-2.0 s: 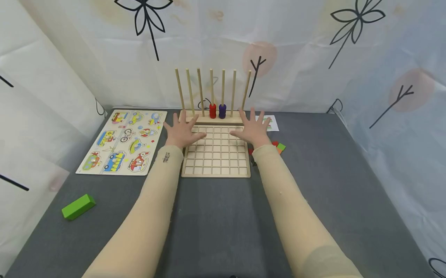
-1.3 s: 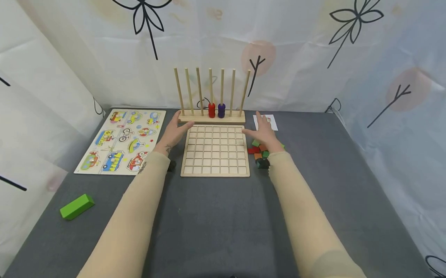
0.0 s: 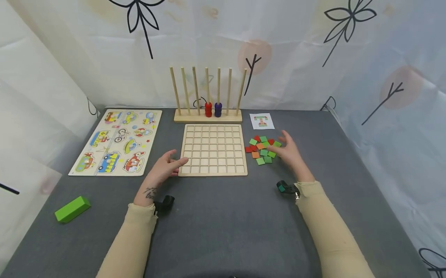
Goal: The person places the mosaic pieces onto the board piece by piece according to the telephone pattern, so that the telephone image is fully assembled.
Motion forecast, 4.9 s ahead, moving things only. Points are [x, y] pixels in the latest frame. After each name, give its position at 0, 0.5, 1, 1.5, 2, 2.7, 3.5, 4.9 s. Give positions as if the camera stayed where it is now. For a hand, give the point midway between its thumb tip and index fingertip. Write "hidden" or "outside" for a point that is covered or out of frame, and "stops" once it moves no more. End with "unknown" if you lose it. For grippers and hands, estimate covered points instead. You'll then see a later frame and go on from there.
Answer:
green square tile: [268, 159] [268, 159] [268, 159] [268, 159] [267, 159] [268, 159] [234, 137] [232, 139]
left hand: [179, 154] [186, 164] stops
right hand: [275, 138] [278, 140] [278, 140] [274, 144] [267, 160] [269, 161] [233, 134] [252, 130]

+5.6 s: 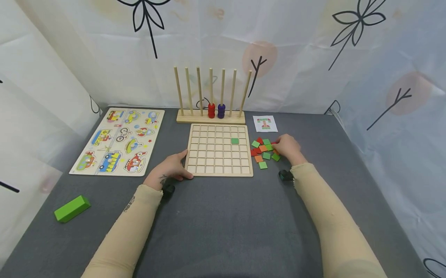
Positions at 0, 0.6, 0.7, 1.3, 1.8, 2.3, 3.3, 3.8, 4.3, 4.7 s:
red quarter-circle tile: [273, 143] [272, 138] [270, 134] [241, 127] [234, 133] stops
right hand: [274, 145] [273, 141] [270, 136] [240, 128] [234, 132] [233, 132] [230, 134] [233, 132] [266, 137] [278, 158]

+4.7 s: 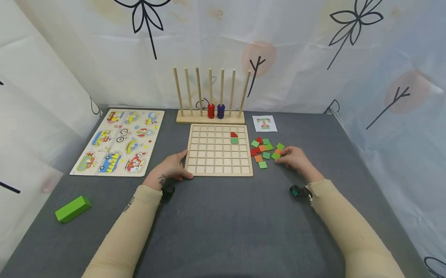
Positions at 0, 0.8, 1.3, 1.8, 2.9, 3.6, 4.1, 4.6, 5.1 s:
lime green square tile: [275, 156] [274, 157] [275, 153] [243, 132] [227, 134] stops
right hand: [278, 158] [275, 162] [275, 155] [242, 134] [225, 133] [235, 122] [276, 136] [284, 148] [281, 149]

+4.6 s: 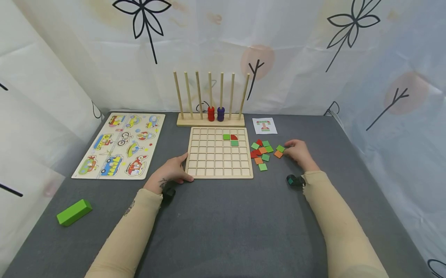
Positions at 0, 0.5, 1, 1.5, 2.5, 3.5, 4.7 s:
lime green square tile: [280, 148] [279, 148] [268, 133] [238, 129] [219, 136] stops
right hand: [284, 150] [281, 151] [268, 135] [238, 129] [219, 134] [250, 134] [263, 169]

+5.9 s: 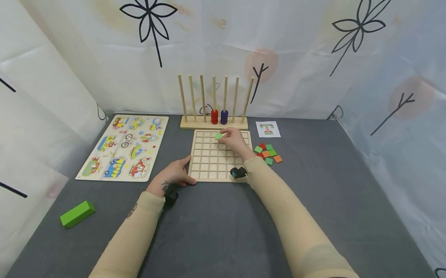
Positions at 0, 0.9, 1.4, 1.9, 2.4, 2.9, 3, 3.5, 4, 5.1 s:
red quarter-circle tile: [263, 146] [263, 146] [263, 146] [263, 146] [263, 145] [263, 142] [263, 142] [251, 128] [213, 128] [206, 140]
right hand: [217, 136] [213, 137] [218, 129] [255, 132] [260, 146] [260, 145] [261, 146] [247, 130] [213, 129] [204, 137]

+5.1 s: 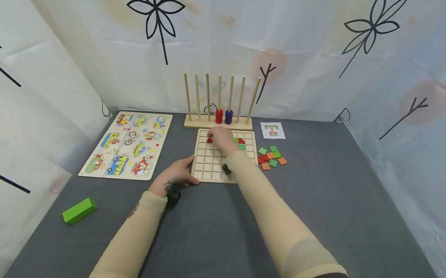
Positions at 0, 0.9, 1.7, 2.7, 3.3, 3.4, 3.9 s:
green square tile: [273, 163] [273, 163] [273, 163] [274, 162] [260, 148] [249, 145] [216, 141]
right hand: [209, 137] [209, 139] [256, 137] [274, 165] [259, 151] [249, 147] [215, 141]

